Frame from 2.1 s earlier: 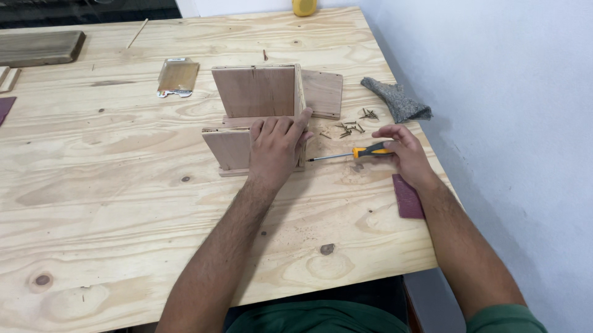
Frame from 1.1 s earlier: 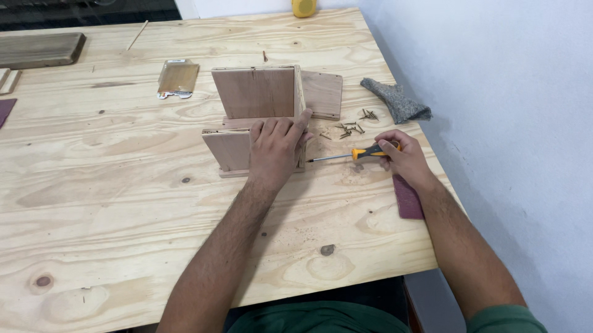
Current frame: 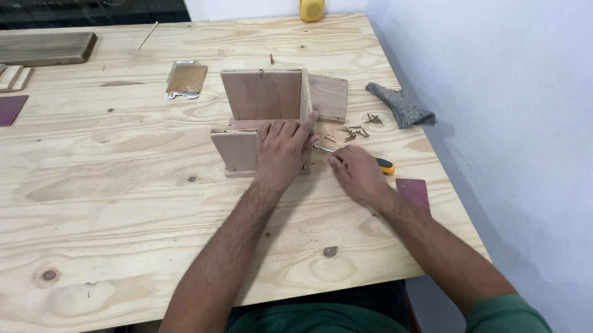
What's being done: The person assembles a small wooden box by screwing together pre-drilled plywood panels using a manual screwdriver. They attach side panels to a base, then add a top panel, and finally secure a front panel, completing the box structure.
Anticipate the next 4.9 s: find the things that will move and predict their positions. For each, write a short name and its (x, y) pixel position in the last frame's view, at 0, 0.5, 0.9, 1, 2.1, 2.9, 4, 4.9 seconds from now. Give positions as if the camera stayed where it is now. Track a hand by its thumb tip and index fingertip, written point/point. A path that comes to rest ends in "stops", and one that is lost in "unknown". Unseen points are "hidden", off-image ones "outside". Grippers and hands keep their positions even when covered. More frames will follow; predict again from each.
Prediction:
small plywood side panel: (254, 151) (253, 151) (253, 150) (252, 150) (253, 150) (252, 161) (346, 86) (330, 93)
small brass screw: (312, 163) (313, 162) (312, 163) (315, 164) (332, 153) (347, 130) hidden hidden
left hand: (320, 138)/(316, 117) (319, 136)/(315, 115) (320, 136)/(316, 115) (319, 136)/(315, 115) (318, 136)/(315, 115) (282, 160)/(270, 146) (289, 173)/(286, 164) (304, 173)/(292, 158)
right hand: (333, 165)/(334, 163) (316, 167)/(316, 162) (317, 166)/(315, 165) (318, 168)/(316, 161) (332, 160)/(333, 156) (346, 131)/(349, 127) (357, 102)/(351, 87) (328, 128)/(318, 108)

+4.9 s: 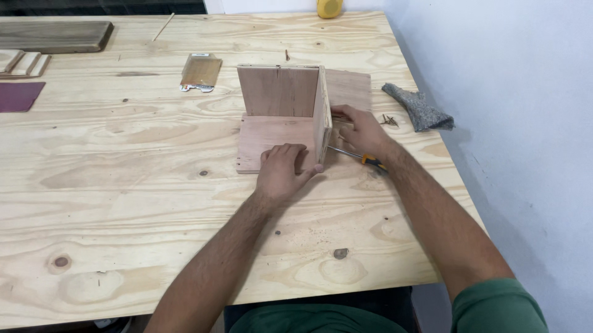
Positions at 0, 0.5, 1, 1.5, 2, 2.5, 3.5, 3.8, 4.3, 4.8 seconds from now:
yellow and black screwdriver: (369, 160) (363, 160) (391, 127) (413, 122) (410, 124) (398, 123) (380, 112) stops
partly assembled plywood box: (288, 117) (280, 120) (278, 139) (306, 157) (301, 159) (296, 161) (283, 162) stops
left hand: (317, 173)/(305, 157) (309, 165)/(300, 152) (305, 192)/(295, 179) (318, 156)/(318, 127) (337, 130)/(337, 111) (318, 134)/(331, 110) (306, 125)/(312, 105) (306, 125)/(312, 105) (306, 124)/(313, 105) (302, 129)/(316, 106)
right hand: (342, 128)/(334, 108) (356, 167)/(352, 150) (397, 141)/(402, 127) (435, 116)/(450, 112) (435, 119)/(446, 117) (419, 122)/(432, 114) (415, 102)/(403, 103) stops

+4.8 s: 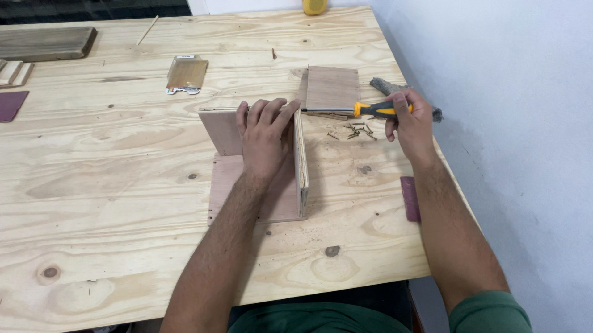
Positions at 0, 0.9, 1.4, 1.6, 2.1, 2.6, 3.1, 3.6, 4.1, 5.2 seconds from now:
right hand: (401, 93)/(390, 97) (399, 94)/(395, 93) (401, 95)/(399, 94) (404, 97)/(401, 87) (405, 93)/(397, 89) (405, 93)/(393, 92) (411, 89)/(396, 90) (405, 95)/(399, 87) (407, 92)/(399, 87) (402, 98)/(414, 85)

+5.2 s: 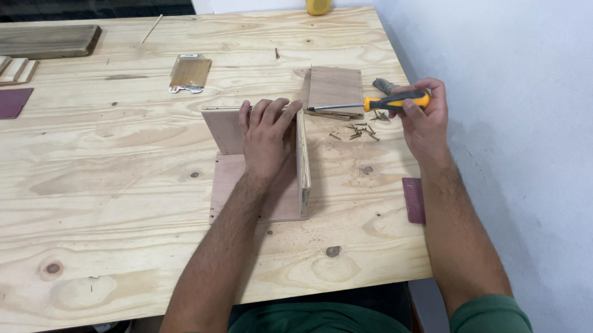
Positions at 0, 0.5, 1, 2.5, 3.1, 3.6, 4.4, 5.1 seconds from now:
right hand: (405, 99)/(418, 86) (407, 99)/(409, 88) (411, 97)/(406, 90) (409, 94)/(411, 89) (409, 101)/(415, 89) (417, 99)/(415, 87) (411, 104)/(413, 90) (422, 94)/(410, 95)

